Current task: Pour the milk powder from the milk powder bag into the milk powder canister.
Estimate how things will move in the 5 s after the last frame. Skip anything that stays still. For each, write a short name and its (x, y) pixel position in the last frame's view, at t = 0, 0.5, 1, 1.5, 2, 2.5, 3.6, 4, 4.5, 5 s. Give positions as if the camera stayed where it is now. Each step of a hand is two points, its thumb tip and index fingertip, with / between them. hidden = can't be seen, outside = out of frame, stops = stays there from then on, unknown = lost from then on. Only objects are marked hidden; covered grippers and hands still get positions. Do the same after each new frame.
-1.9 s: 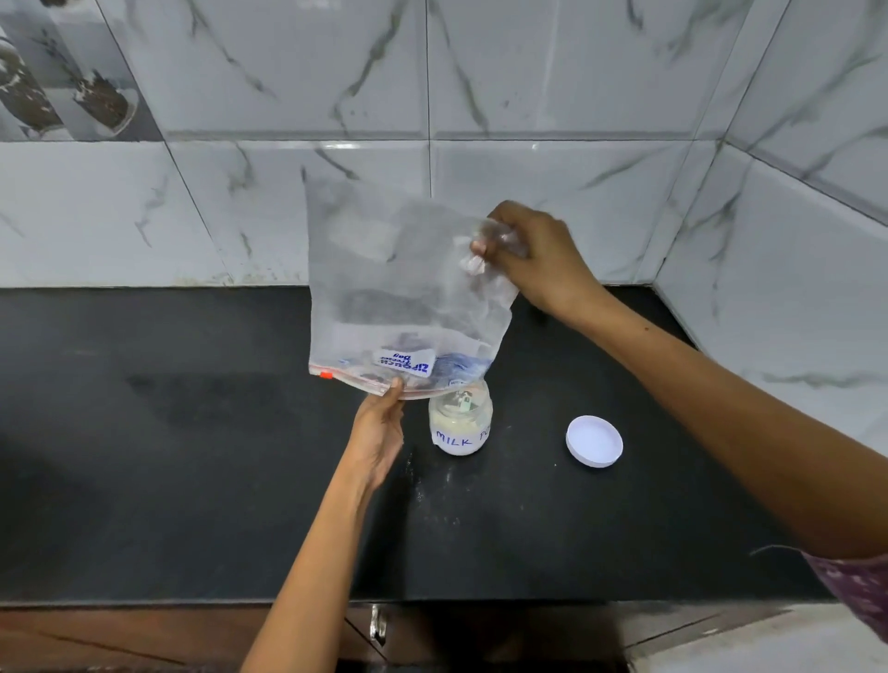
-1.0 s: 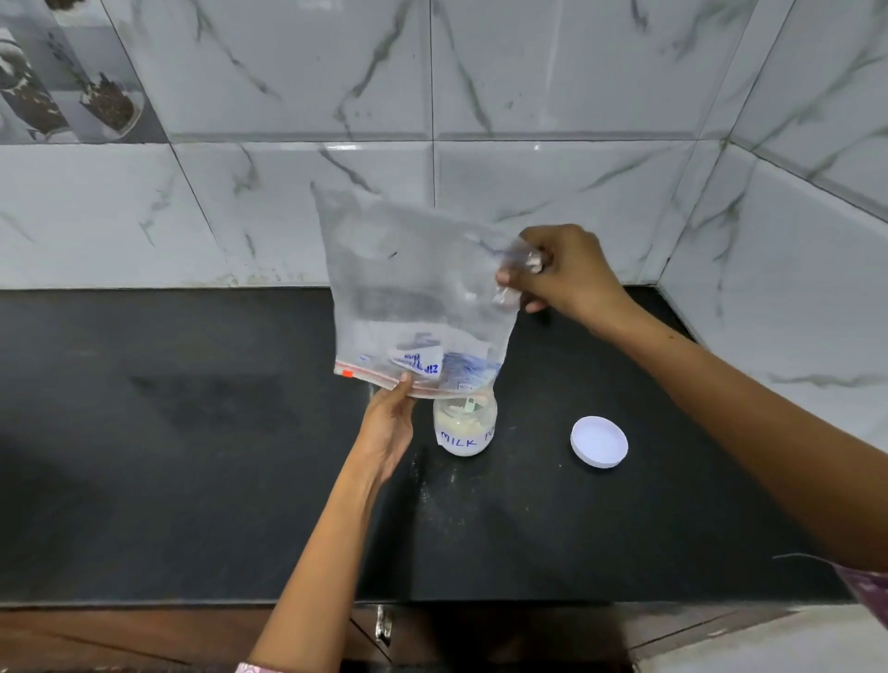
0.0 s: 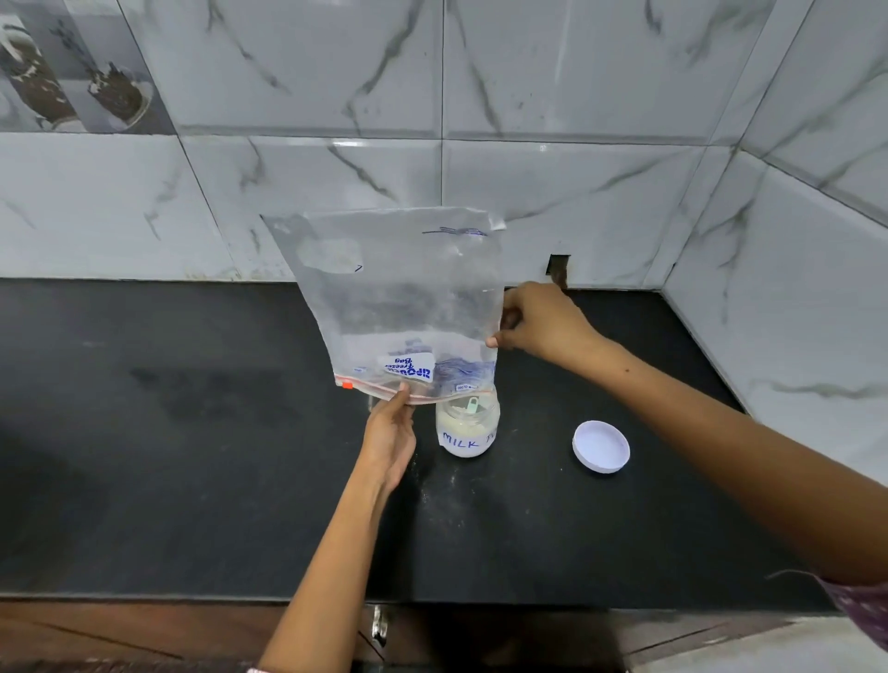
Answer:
clear zip bag labelled milk powder: (402, 301) (397, 299) (405, 305) (421, 294) (426, 316) (421, 328) (484, 298) (468, 284) (447, 318) (369, 360)
left hand: (413, 388)/(409, 370) (410, 389)/(408, 371) (421, 388)/(422, 372) (411, 379)/(412, 366) (412, 382)/(410, 375) (412, 368)/(407, 374) (412, 300)/(383, 288) (401, 269)/(402, 268) (381, 260)/(377, 263) (271, 340)/(235, 331)
right hand: (488, 341)/(494, 329) (474, 348)/(482, 338) (479, 365)/(484, 367) (483, 375)/(490, 375) (492, 370)/(495, 370) (492, 366)/(498, 362) (524, 231)/(519, 224) (543, 228)/(579, 213) (508, 307)/(522, 269) (457, 319)/(458, 320)

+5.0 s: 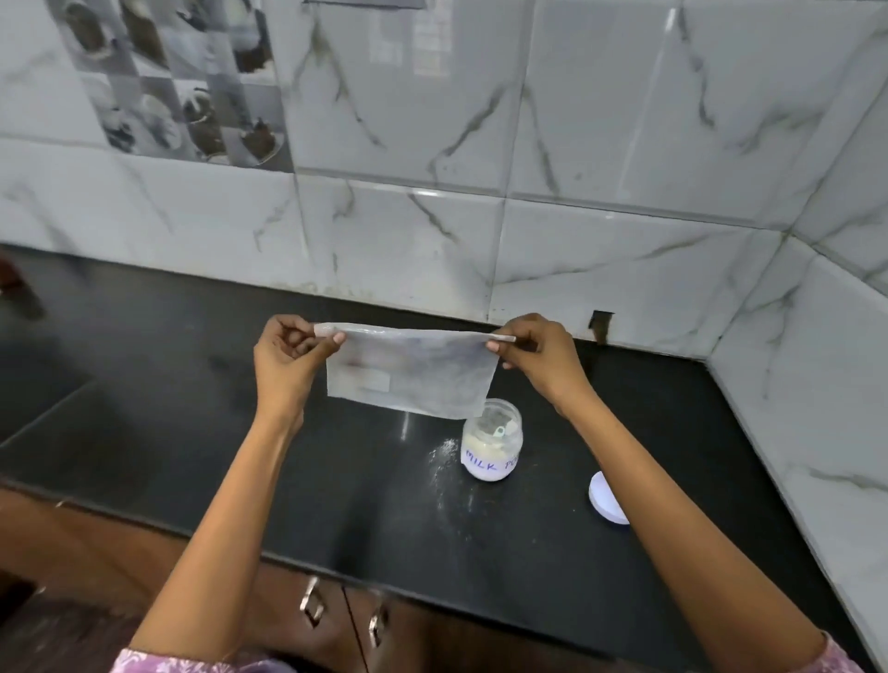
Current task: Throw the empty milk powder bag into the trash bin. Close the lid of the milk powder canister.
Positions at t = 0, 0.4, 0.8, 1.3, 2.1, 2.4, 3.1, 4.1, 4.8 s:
clear zip bag labelled milk powder: (411, 366) (245, 526) outside outside outside outside hidden hidden hidden
round white canister lid: (609, 498) (609, 498) (609, 498) (609, 498) (609, 498) (609, 498) (609, 498) (609, 498) (539, 482)
left hand: (338, 336)/(314, 324) (149, 486)/(153, 489) outside outside outside (129, 638)/(147, 625) (430, 454)/(435, 442) (507, 450)/(475, 400) (508, 447)/(481, 402)
right hand: (490, 345)/(491, 346) (334, 483)/(339, 494) outside outside outside (200, 642)/(188, 635) (525, 469)/(515, 467) (570, 490)/(576, 458) (546, 504)/(533, 458)

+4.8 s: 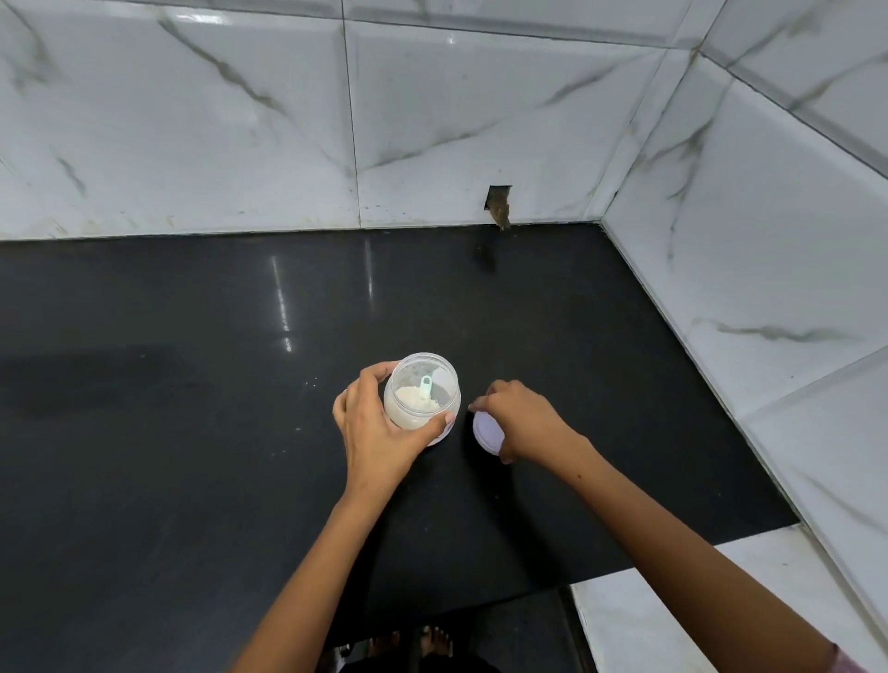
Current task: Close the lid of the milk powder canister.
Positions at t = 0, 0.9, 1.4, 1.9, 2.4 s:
round white canister lid: (490, 432) (420, 380) stops
right hand: (501, 448)/(472, 397) (413, 412)/(403, 349) (405, 385)/(435, 362) (418, 361)/(436, 362) (411, 409)/(400, 355)

